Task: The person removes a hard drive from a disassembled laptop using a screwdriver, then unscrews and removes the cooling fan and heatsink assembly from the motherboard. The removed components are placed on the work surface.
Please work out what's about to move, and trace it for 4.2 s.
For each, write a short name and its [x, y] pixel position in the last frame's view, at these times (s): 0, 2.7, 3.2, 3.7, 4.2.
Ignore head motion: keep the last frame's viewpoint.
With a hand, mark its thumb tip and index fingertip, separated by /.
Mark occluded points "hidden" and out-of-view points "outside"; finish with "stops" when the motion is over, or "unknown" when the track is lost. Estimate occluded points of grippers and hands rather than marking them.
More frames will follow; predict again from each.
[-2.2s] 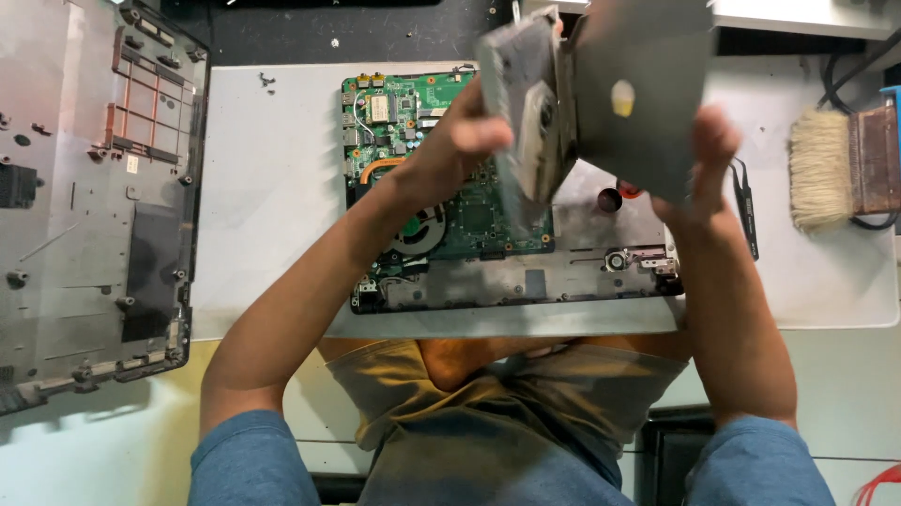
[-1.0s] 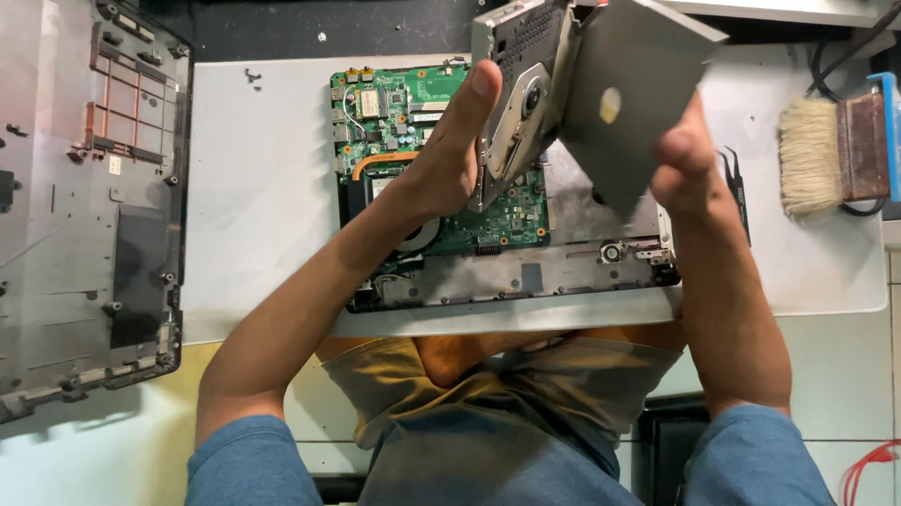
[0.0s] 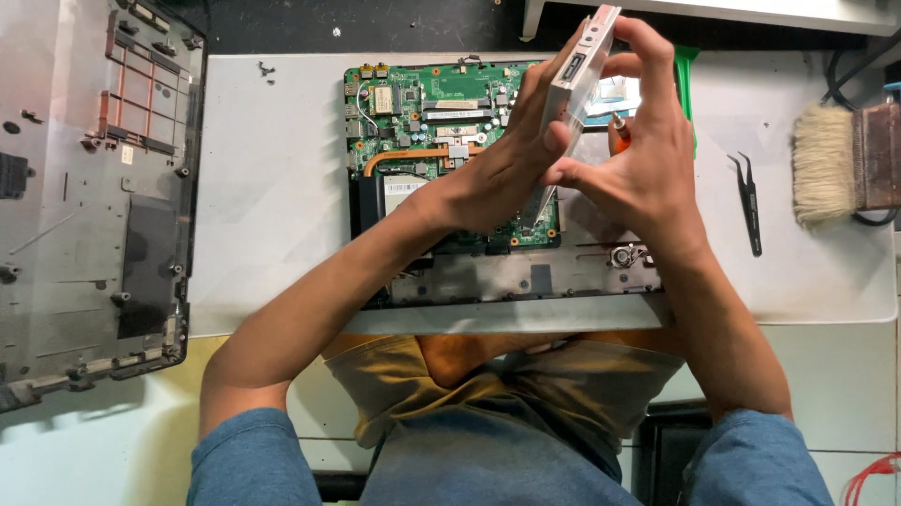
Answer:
orange and black screwdriver: [619, 136] [734, 55] [712, 110] [720, 160] [713, 163]
left hand: [553, 124]/[588, 35] [506, 93]/[503, 83] [539, 136]/[534, 119] [537, 141]/[535, 129] [538, 132]/[535, 122]
right hand: [540, 164]/[615, 29] [712, 46]/outside [726, 105]/[706, 87] [692, 159]/[705, 163] [693, 159]/[698, 157]

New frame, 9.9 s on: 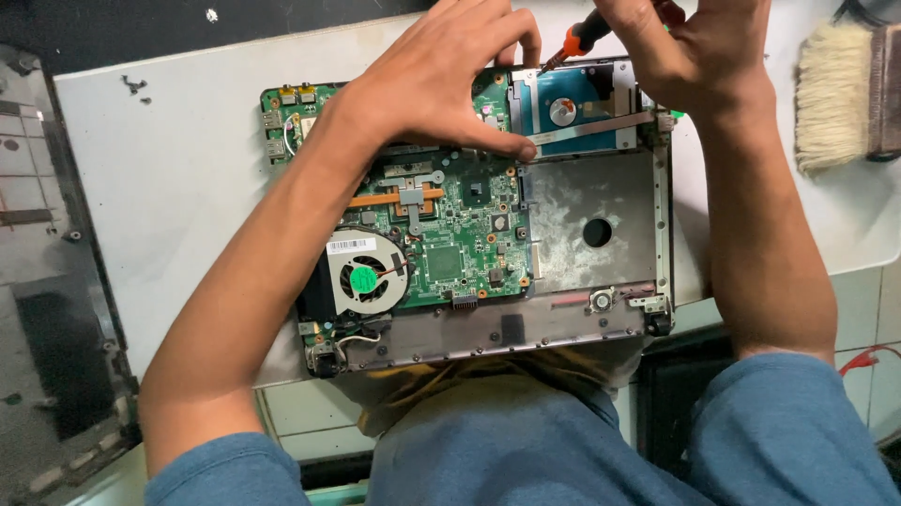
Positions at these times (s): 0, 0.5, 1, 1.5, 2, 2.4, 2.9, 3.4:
orange and black screwdriver: hidden hidden [657, 9] [667, 32] [660, 44] [692, 98] [614, 63] [607, 67]
blue hard drive in metal caddy: [574, 108] [574, 108] [574, 108] [574, 108] [574, 108] [574, 108] [553, 102] [552, 103]
flat white ribbon cable: [588, 128] [590, 115] [572, 115] [541, 123] stops
left hand: [535, 161]/[525, 70] [521, 109]/[523, 73] [498, 133]/[505, 96] [495, 90]/[483, 96] [495, 83]/[480, 88] [493, 98]/[487, 78] [471, 68]/[480, 55] [473, 70]/[481, 54]

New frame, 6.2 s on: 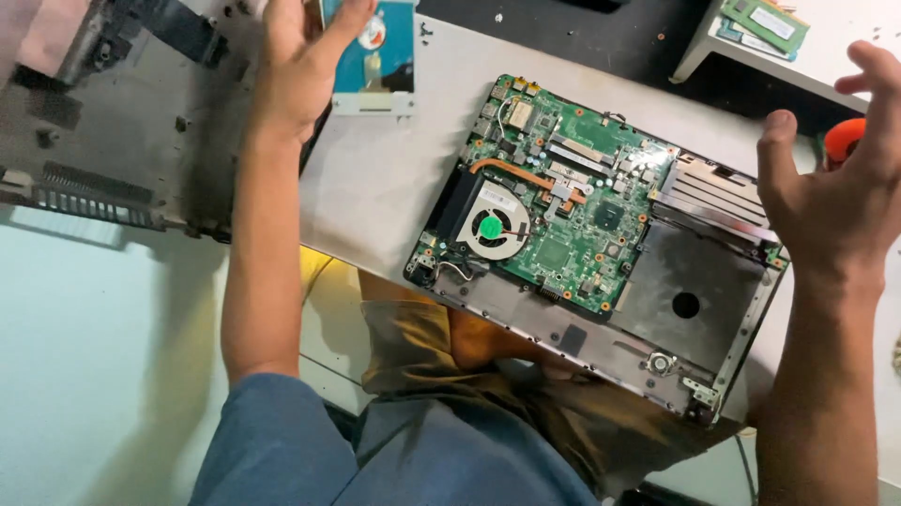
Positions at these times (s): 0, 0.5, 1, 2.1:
orange and black screwdriver: [845, 141] [843, 151] [842, 161] [858, 187]
blue hard drive in metal caddy: [372, 49] [384, 100] [394, 97] [394, 97]
left hand: [356, 15]/outside [398, 87]/[375, 47] [448, 178]/[446, 126] [646, 220]/[628, 190]

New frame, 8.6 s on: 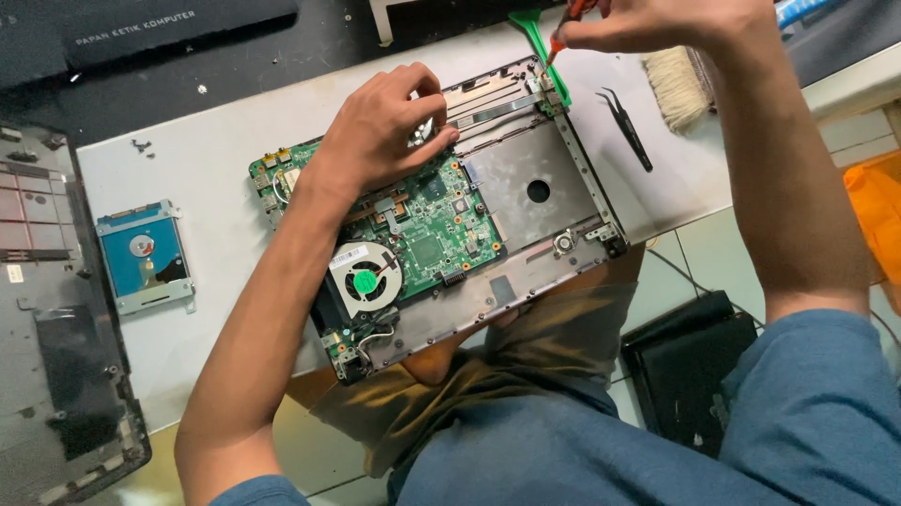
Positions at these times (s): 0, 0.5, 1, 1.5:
orange and black screwdriver: hidden hidden [645, 12] [564, 56]

